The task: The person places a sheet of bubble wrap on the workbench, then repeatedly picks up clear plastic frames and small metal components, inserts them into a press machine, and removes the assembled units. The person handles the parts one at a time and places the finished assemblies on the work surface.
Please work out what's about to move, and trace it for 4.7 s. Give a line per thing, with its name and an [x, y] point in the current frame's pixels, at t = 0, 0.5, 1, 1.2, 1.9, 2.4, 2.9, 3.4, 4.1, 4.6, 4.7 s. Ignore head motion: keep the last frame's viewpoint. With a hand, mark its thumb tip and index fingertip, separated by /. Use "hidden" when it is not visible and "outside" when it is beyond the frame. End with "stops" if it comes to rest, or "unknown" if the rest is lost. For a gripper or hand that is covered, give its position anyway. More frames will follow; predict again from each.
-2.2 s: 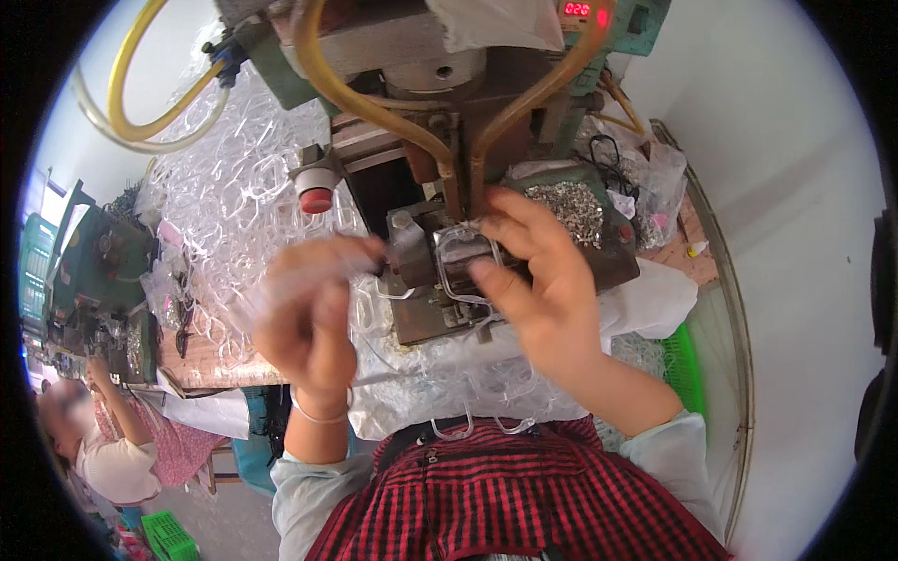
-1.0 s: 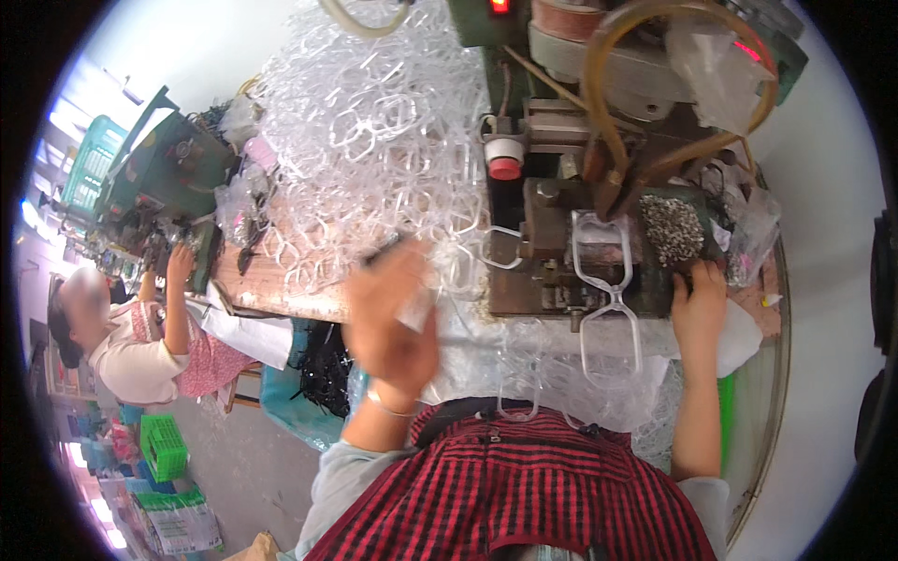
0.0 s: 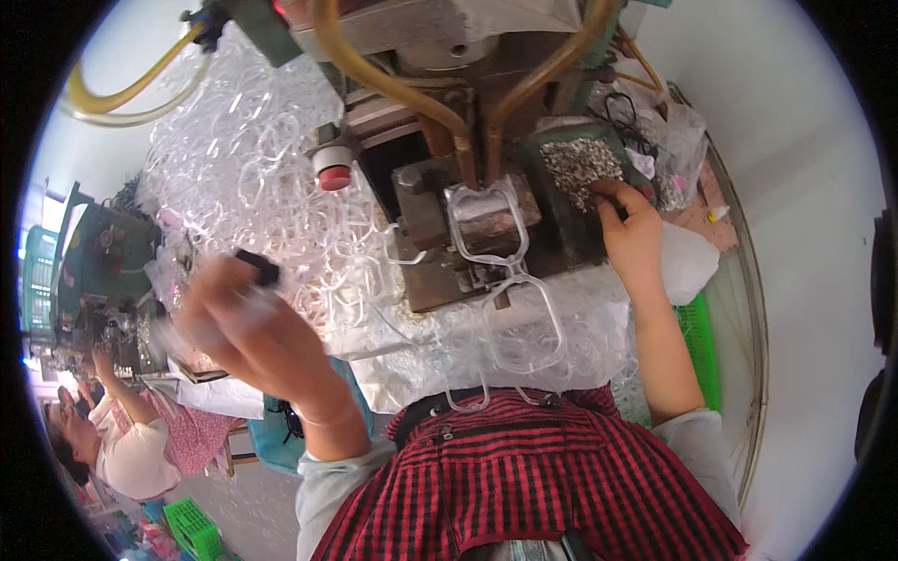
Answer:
clear plastic eyeglass frame: [217, 317] [240, 260] [424, 297] [508, 269] [516, 269] [516, 269] [516, 269] [508, 277] hidden hidden hidden
clear plastic eyeglass frame: hidden hidden hidden hidden hidden hidden [295, 221] [280, 215] [506, 268] stops
left hand: [214, 297]/[225, 280] [231, 291]/[254, 244] [429, 295]/[433, 261] [497, 293]/[519, 276] outside [249, 189]/[255, 179] [283, 221]/[284, 209] [310, 233]/[321, 197] [490, 299]/[518, 278] [243, 315]/[220, 303] [294, 273]/[295, 260]
right hand: [598, 202]/[598, 188] [476, 191]/[498, 136] [501, 237]/[519, 149] [624, 171]/[634, 154] [597, 209]/[607, 201] [609, 198]/[610, 187] [502, 184]/[521, 129] [499, 217]/[517, 150] [602, 222]/[610, 218] [614, 207]/[613, 192] [603, 201]/[602, 187]

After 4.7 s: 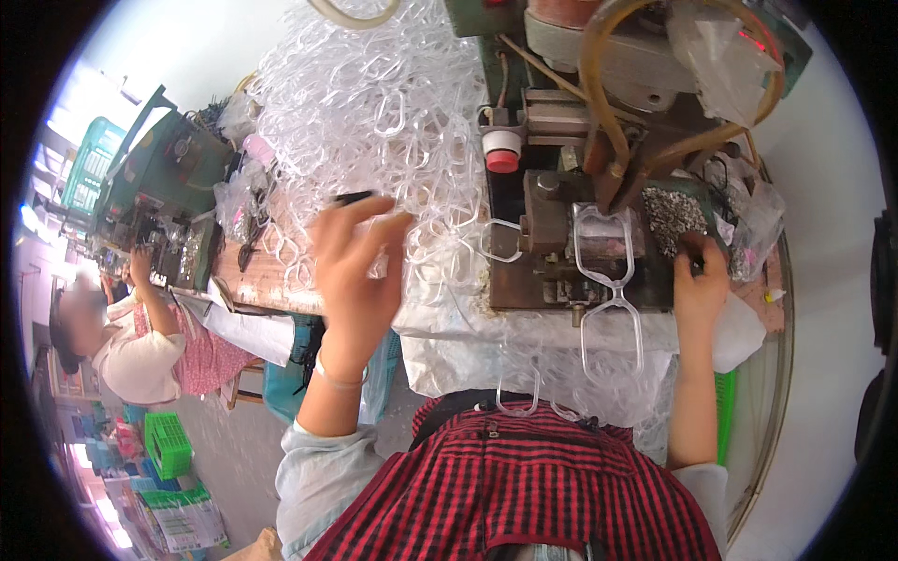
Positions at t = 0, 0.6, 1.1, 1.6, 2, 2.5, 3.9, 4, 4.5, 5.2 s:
clear plastic eyeglass frame: hidden hidden hidden [465, 267] [605, 293] [619, 296] [617, 294] [617, 294] hidden hidden
clear plastic eyeglass frame: hidden hidden hidden hidden hidden hidden [477, 308] [506, 323] [595, 316] [611, 295]
left hand: [395, 237]/[402, 225] [417, 207]/[417, 202] [242, 57]/[221, 50] [464, 284]/[464, 277] [604, 321]/[605, 283] [614, 322]/[624, 293] [456, 297]/[465, 271] [489, 335]/[491, 300] [569, 340]/[593, 327] [581, 316]/[614, 302]
right hand: [684, 254]/[687, 241] [639, 218]/[654, 191] [611, 209]/[626, 165] [674, 275]/[680, 269] [677, 262]/[682, 260] [707, 247]/[712, 235] [613, 215]/[637, 176] [612, 215]/[636, 175] [651, 239]/[661, 197] [674, 261]/[683, 257]

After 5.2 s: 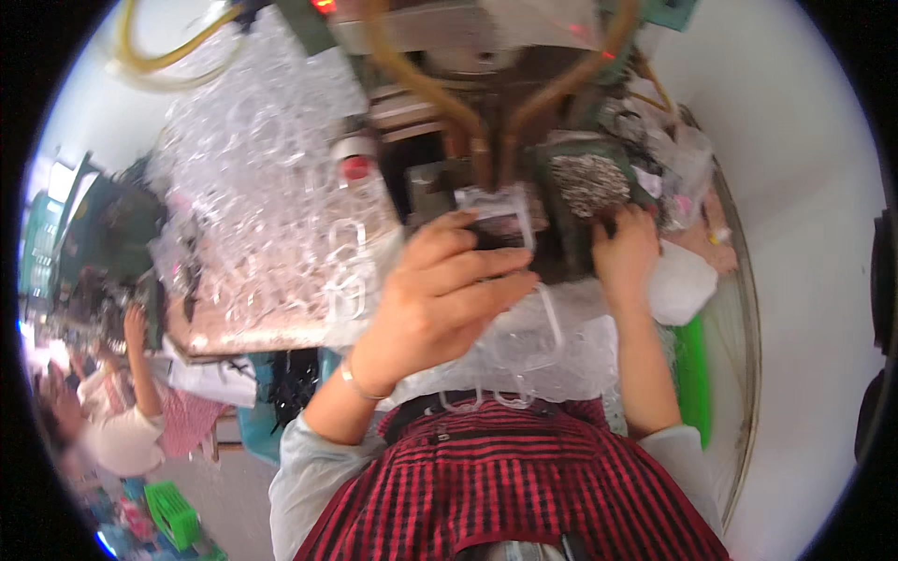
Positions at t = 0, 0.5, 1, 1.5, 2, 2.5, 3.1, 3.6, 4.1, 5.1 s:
clear plastic eyeglass frame: hidden hidden [306, 215] [482, 445] [518, 274] [518, 278] [520, 273] [520, 273] hidden hidden
clear plastic eyeglass frame: hidden hidden hidden hidden hidden hidden hidden [342, 223] [487, 449] [525, 274]
left hand: [497, 301]/[525, 280] [289, 276]/[284, 266] [299, 211]/[305, 207] [476, 432]/[496, 430] [499, 302]/[528, 282] [503, 307]/[522, 285] [361, 252]/[354, 246] [309, 230]/[316, 223] [472, 420]/[498, 422] [294, 275]/[285, 265]
right hand: [602, 226]/[611, 220] [614, 209]/[614, 197] [577, 217]/[586, 185] [497, 190]/[518, 138] [615, 229]/[607, 209] [597, 231]/[605, 225] [619, 225]/[619, 217] [529, 186]/[536, 161] [517, 211]/[527, 148] [613, 221]/[613, 213]

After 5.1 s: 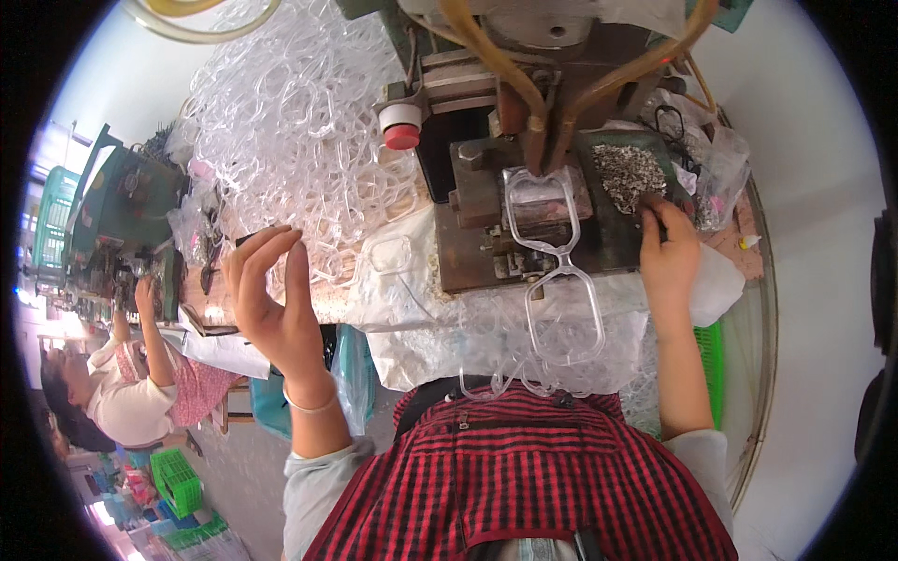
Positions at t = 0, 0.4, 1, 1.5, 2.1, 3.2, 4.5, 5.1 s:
clear plastic eyeglass frame: [564, 261] [564, 261] [564, 261] [541, 270] hidden hidden hidden hidden
clear plastic eyeglass frame: hidden [368, 249] [377, 215] [402, 256] [556, 262] [564, 267] [734, 423] hidden
left hand: [319, 251]/[310, 241] [361, 253]/[363, 244] [355, 198]/[380, 186] [414, 240]/[448, 226] [571, 248]/[583, 269] [572, 237]/[586, 261] [406, 189]/[408, 188] [304, 203]/[316, 198]
right hand: [648, 214]/[649, 206] [671, 246]/[672, 237] [561, 172]/[575, 142] [575, 203]/[584, 149] [649, 226]/[655, 218] [648, 222]/[651, 216] [750, 437]/[751, 428] [745, 445]/[745, 442]

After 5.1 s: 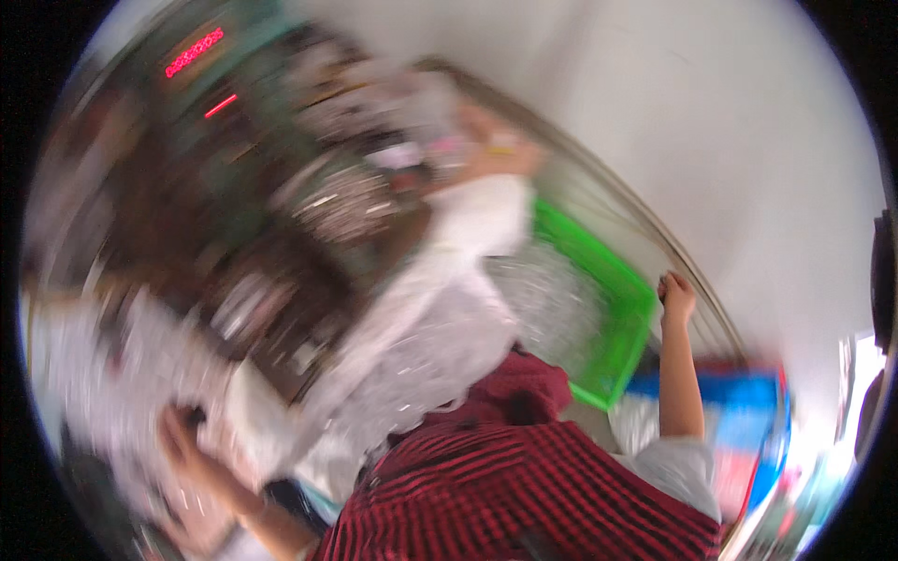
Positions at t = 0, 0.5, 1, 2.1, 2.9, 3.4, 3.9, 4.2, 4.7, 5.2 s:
clear plastic eyeglass frame: hidden hidden [146, 385] [155, 372] [274, 376] [291, 343] stops
left hand: [171, 416]/[176, 406] [190, 385]/[184, 384] [148, 385]/[148, 393] [120, 329]/[120, 349] [356, 401]/[320, 413] [381, 352]/[334, 364] [285, 450]/[251, 448] [162, 411]/[159, 414] [137, 410]/[145, 418] [145, 372]/[150, 390]
right hand: [671, 279]/[671, 276] [390, 243]/[384, 234] [409, 238]/[404, 230] [265, 279]/[263, 221] [319, 283]/[280, 234] [402, 207]/[399, 197] [399, 206]/[399, 194] [383, 207]/[377, 199] [369, 243]/[360, 235] [255, 284]/[247, 232]

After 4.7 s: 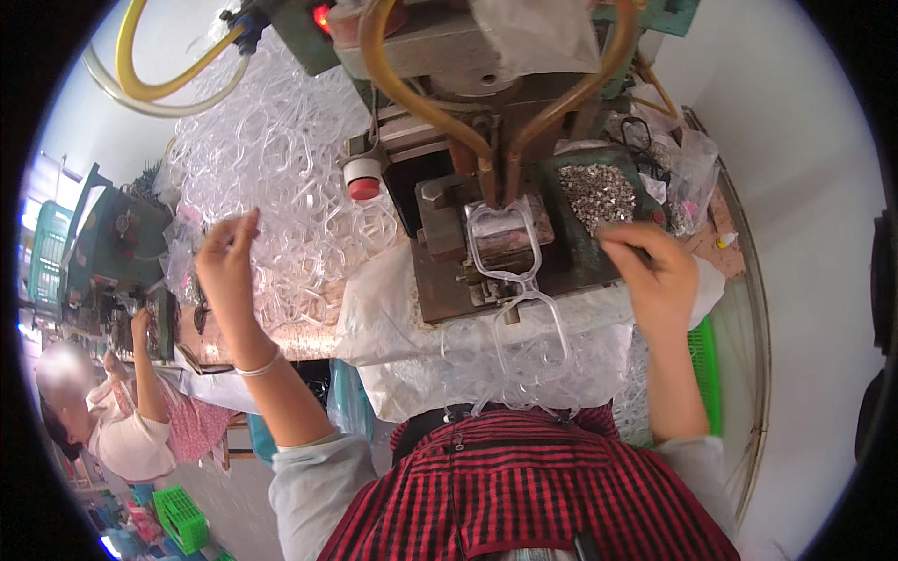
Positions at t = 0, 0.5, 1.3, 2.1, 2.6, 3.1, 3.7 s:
clear plastic eyeglass frame: hidden hidden [335, 251] [516, 281] [529, 283] stops
clear plastic eyeglass frame: hidden hidden hidden hidden hidden [401, 301] [399, 372]
left hand: [257, 214]/[258, 226] [305, 190]/[298, 208] [358, 272]/[355, 272] [555, 336]/[556, 315] [300, 309]/[292, 294] [394, 286]/[389, 283] [362, 344]/[379, 328]
right hand: [611, 243]/[610, 231] [506, 202]/[522, 152] [640, 253]/[633, 240] [618, 245]/[620, 236] [610, 245]/[615, 238] [635, 238]/[635, 228] [508, 201]/[523, 155]

